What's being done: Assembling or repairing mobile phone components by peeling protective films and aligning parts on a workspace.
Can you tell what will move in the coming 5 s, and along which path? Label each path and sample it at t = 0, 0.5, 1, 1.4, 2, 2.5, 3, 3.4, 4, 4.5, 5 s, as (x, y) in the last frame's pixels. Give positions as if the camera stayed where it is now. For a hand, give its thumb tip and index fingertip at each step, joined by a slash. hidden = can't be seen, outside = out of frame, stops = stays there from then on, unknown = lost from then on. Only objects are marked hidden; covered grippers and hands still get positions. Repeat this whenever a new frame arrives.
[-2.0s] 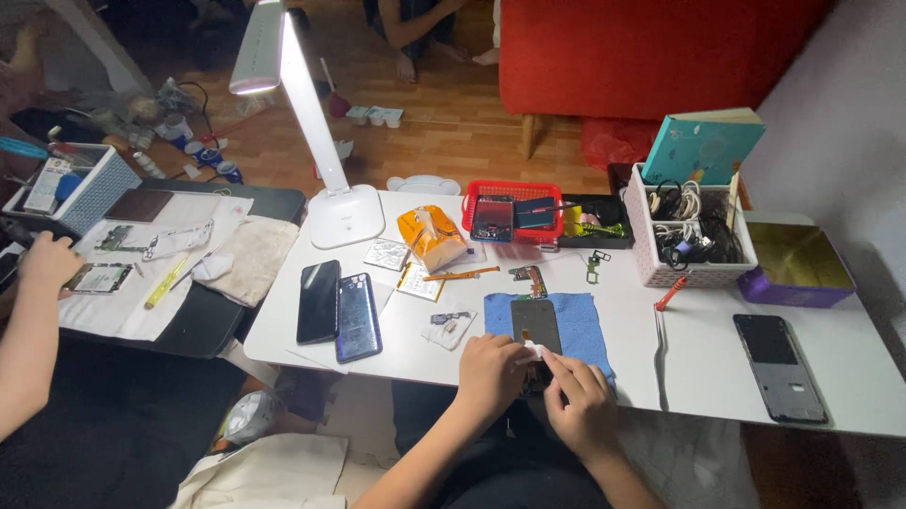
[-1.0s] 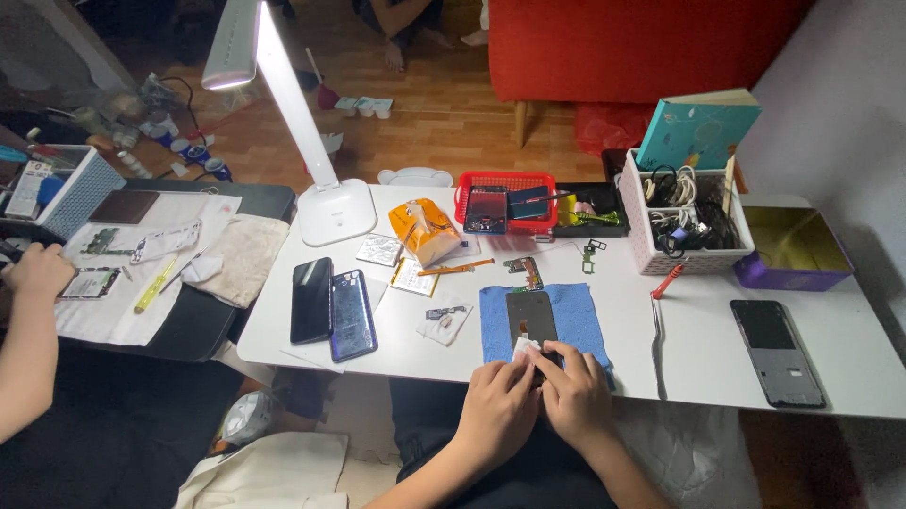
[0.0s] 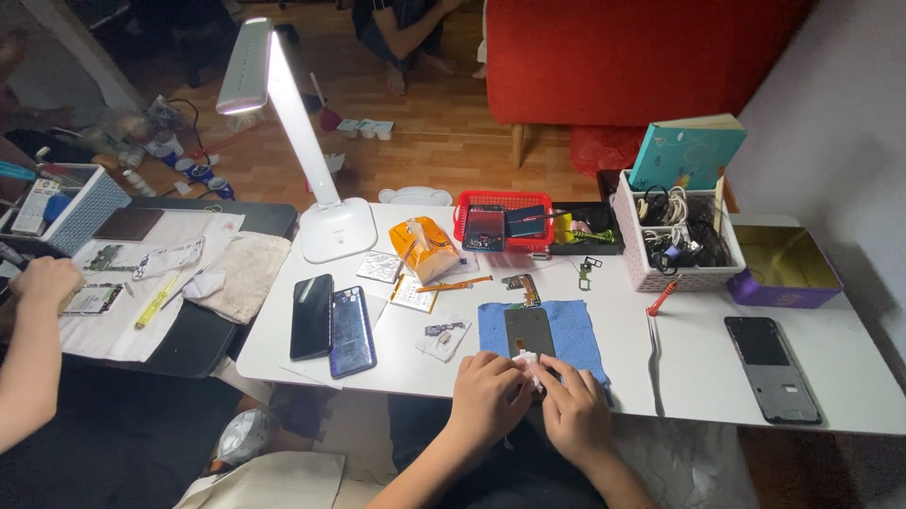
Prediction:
small white cleaning wipe: (527, 363) (525, 350) (521, 342) (522, 341) (516, 350) (526, 357) (523, 354) (523, 355) (526, 372) (537, 368) (537, 374)
left hand: (528, 378)/(524, 382) (526, 361)/(523, 366) (525, 350)/(518, 364) (524, 348)/(514, 363) (516, 361)/(512, 363) (525, 362)/(515, 383) (529, 368)/(525, 373) (520, 381)/(517, 350) (522, 384)/(523, 352) (519, 381)/(524, 356) (518, 378)/(521, 354)
right hand: (556, 389)/(533, 363) (556, 388)/(541, 354) (556, 390)/(538, 357) (555, 389)/(538, 358) (556, 390)/(539, 358) (554, 388)/(541, 356) (555, 394)/(531, 361) (534, 381)/(518, 366) (533, 387)/(532, 382) (541, 374)/(537, 361) (540, 375)/(546, 378)

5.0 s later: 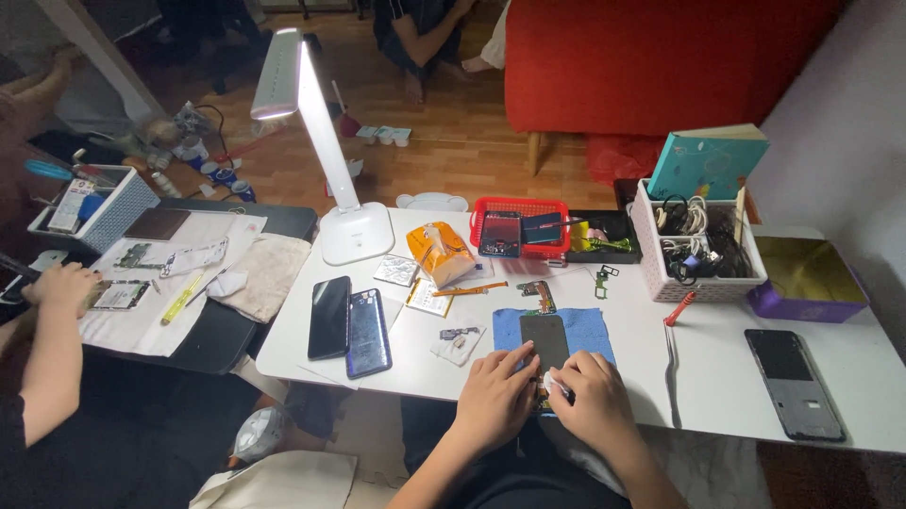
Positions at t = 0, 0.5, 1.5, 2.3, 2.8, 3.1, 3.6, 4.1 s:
small white cleaning wipe: (552, 380) (548, 371) (541, 350) (547, 377) (545, 364) (543, 347) (551, 366) (556, 378)
right hand: (555, 381)/(561, 385) (553, 376)/(552, 369) (544, 358)/(545, 347) (555, 383)/(549, 371) (551, 371)/(546, 362) (548, 353)/(544, 344) (558, 372)/(552, 359) (563, 384)/(558, 372)

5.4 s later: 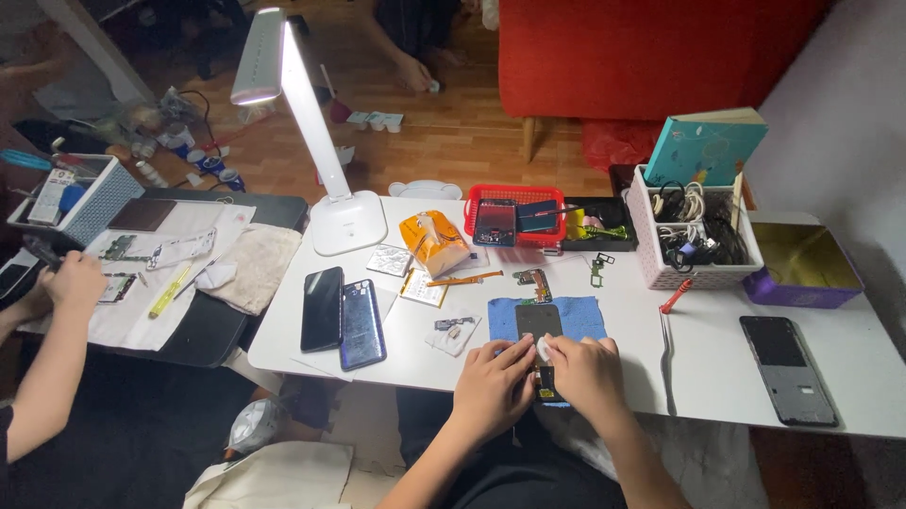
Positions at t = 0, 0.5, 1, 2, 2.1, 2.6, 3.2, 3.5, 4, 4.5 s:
small white cleaning wipe: (544, 346) (542, 345) (549, 372) (548, 378) (551, 383) (551, 373) (544, 361) stops
right hand: (553, 352)/(547, 341) (551, 346)/(544, 343) (556, 375)/(549, 367) (556, 383)/(549, 373) (558, 390)/(551, 380) (558, 379)/(554, 367) (552, 366)/(547, 353) (553, 367)/(547, 359) (553, 369)/(549, 357) (552, 363)/(547, 350)

